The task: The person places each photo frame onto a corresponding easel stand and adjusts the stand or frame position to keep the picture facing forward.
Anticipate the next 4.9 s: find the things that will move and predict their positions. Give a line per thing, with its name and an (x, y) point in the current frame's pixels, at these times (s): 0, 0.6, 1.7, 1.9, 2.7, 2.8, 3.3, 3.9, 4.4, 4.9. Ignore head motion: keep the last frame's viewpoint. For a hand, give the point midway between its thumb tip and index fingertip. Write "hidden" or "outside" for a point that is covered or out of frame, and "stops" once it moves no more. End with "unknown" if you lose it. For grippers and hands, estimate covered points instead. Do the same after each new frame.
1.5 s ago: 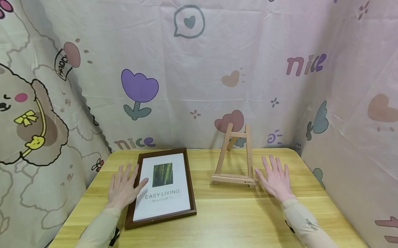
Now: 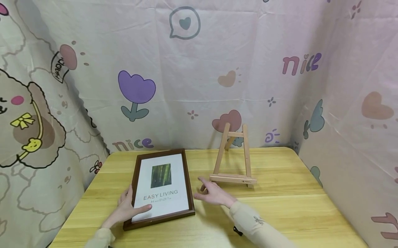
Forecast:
brown wooden photo frame: (160, 187) (160, 186) (161, 187) (161, 185) (161, 180) (161, 180) (162, 178) (163, 174) (164, 169) (167, 163)
left hand: (134, 197) (129, 207) (127, 209) (127, 210) (127, 207) (127, 207) (128, 206) (131, 202) (132, 197) (135, 193)
right hand: (192, 188) (186, 200) (186, 201) (186, 201) (186, 197) (186, 197) (187, 196) (190, 192) (191, 188) (195, 184)

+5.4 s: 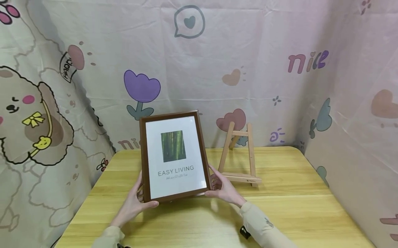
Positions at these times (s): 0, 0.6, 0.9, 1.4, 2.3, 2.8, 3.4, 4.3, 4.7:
brown wooden photo frame: (175, 156) (180, 149) (185, 146) (193, 142) (206, 131) (217, 129) (228, 129) (235, 133) (237, 134)
left hand: (144, 187) (150, 181) (154, 178) (163, 173) (176, 161) (185, 158) (196, 157) (204, 159) (206, 160)
right hand: (202, 180) (210, 176) (214, 174) (222, 171) (235, 163) (245, 162) (254, 163) (260, 167) (261, 168)

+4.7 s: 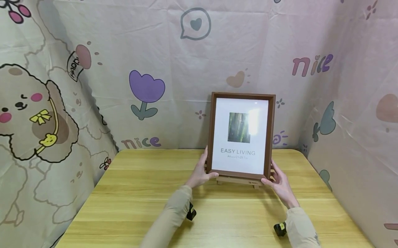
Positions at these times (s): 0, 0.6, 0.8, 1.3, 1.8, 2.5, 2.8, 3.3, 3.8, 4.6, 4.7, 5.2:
left hand: (209, 161) (210, 161) (211, 161) (213, 162) (213, 162) (212, 167) (213, 168) (213, 168) (213, 167) (209, 168) (209, 168) (206, 168)
right hand: (265, 170) (265, 170) (265, 170) (267, 172) (267, 171) (262, 175) (262, 175) (262, 174) (262, 174) (258, 173) (258, 173) (254, 173)

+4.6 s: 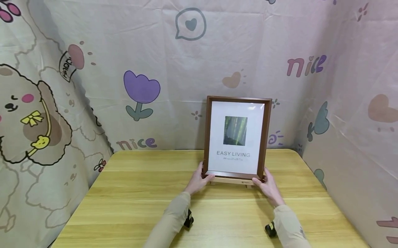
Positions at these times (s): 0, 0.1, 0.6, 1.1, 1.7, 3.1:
brown wooden photo frame: (236, 138) (236, 139) (231, 138) (227, 137) (220, 137) (211, 137)
light wooden easel stand: (232, 181) (231, 181) (228, 181) (224, 181) (220, 180) (212, 180)
left hand: (206, 169) (205, 169) (202, 169) (196, 169) (191, 169) (183, 170)
right hand: (254, 173) (254, 173) (249, 173) (246, 171) (243, 170) (234, 169)

